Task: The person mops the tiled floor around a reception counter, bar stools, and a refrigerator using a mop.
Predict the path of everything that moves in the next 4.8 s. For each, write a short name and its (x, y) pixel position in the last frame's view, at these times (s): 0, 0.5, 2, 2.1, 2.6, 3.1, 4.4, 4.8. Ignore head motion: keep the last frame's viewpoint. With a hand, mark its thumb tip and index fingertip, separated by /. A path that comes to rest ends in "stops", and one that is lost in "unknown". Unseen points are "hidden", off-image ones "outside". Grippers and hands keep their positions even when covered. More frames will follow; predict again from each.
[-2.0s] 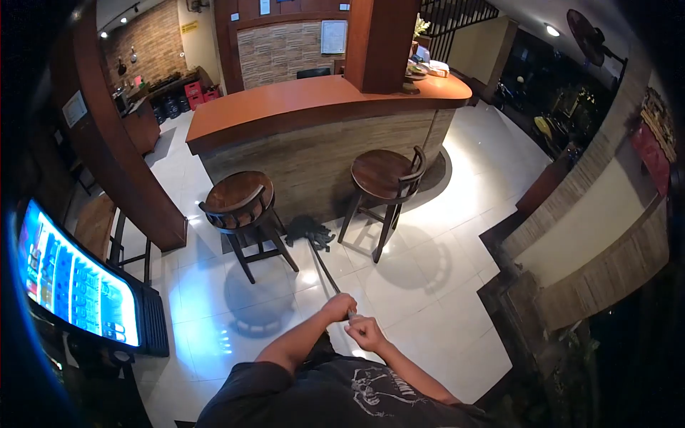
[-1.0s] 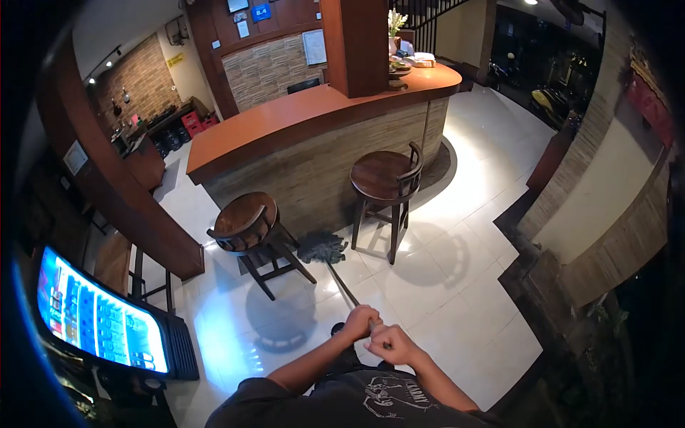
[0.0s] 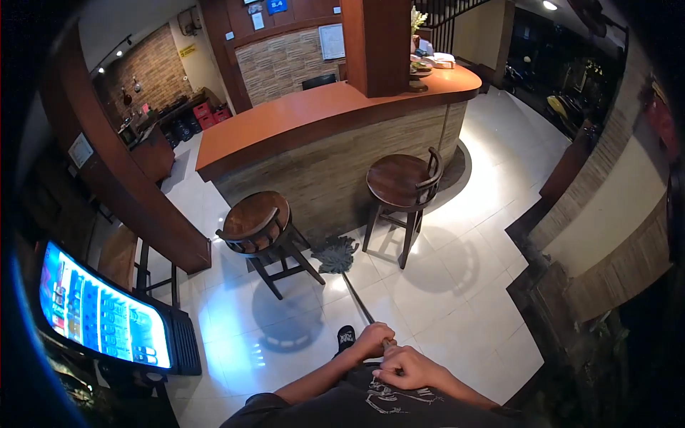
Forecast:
string mop with metal handle: (354, 294) (336, 272) (461, 334) (472, 331) (475, 280) (470, 218) (515, 199) (524, 200)
left hand: (393, 343)/(383, 342) (361, 313)/(357, 313) (469, 360)/(462, 361) (471, 358)/(468, 358) (464, 317)/(464, 315) (460, 260)/(470, 238) (526, 241)/(519, 240) (530, 245)/(526, 241)
right hand: (377, 376)/(399, 375) (346, 339)/(361, 339) (499, 406)/(502, 416) (496, 410)/(504, 419) (474, 342)/(485, 353) (467, 254)/(476, 257) (534, 237)/(542, 239) (546, 234)/(551, 236)

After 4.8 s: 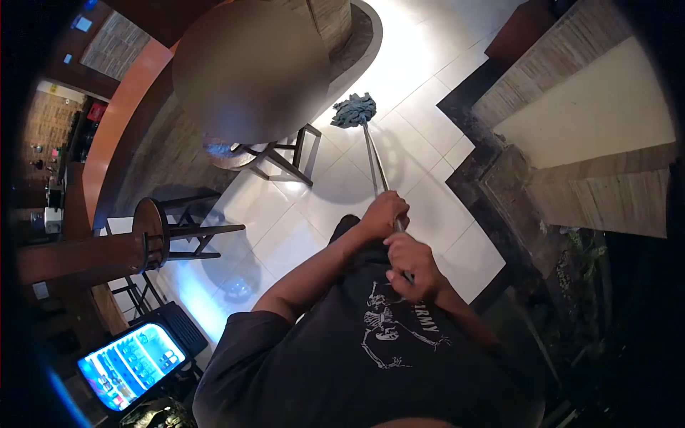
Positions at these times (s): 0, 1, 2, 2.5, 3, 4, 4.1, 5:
string mop with metal handle: (376, 155) (350, 67) (374, 51) (419, 55) (404, 64) (424, 52) (435, 56) (456, 62)
left hand: (403, 223)/(395, 218) (404, 119)/(401, 115) (405, 97)/(400, 94) (472, 116)/(460, 117) (439, 110)/(432, 109) (467, 103)/(460, 102) (479, 116)/(473, 114) (493, 120)/(475, 119)
right hand: (388, 271)/(401, 273) (393, 112)/(412, 117) (396, 97)/(410, 104) (492, 100)/(513, 109) (455, 111)/(469, 115) (481, 93)/(503, 101) (501, 100)/(524, 109) (509, 111)/(529, 125)

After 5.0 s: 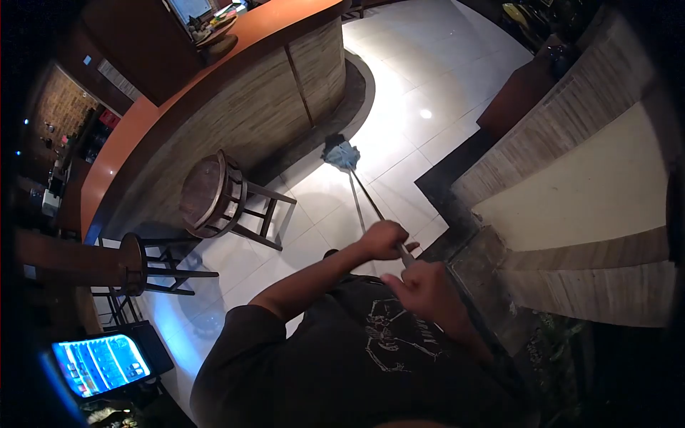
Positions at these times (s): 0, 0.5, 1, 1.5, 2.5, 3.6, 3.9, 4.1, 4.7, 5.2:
string mop with metal handle: (367, 195) (369, 192) (396, 217) (375, 196) (351, 153) (357, 106) (359, 99) (361, 98) (381, 72) (397, 68)
left hand: (413, 248)/(394, 247) (384, 237)/(378, 233) (426, 267)/(414, 271) (397, 248)/(388, 242) (372, 207)/(371, 206) (384, 159)/(375, 153) (403, 153)/(390, 152) (402, 151)/(392, 154) (399, 119)/(391, 120) (408, 105)/(403, 101)
right hand: (385, 278)/(412, 289) (369, 271)/(380, 275) (410, 315)/(432, 317) (385, 278)/(396, 281) (359, 222)/(370, 230) (360, 157)/(371, 166) (381, 144)/(400, 150) (379, 141)/(396, 149) (378, 103)/(388, 114) (397, 84)/(408, 94)

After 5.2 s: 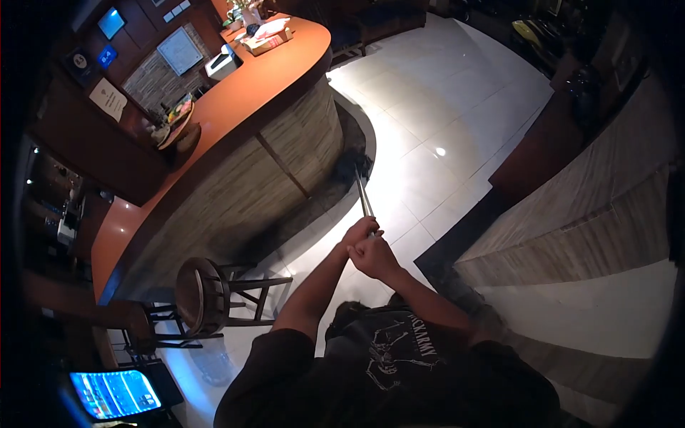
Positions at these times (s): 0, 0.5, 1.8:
string mop with metal handle: (364, 196) (380, 199) (341, 130)
left hand: (382, 235)/(376, 229) (401, 249)/(394, 246) (363, 170)/(360, 168)
right hand: (349, 248)/(365, 258) (383, 274)/(403, 275) (332, 168)/(345, 175)

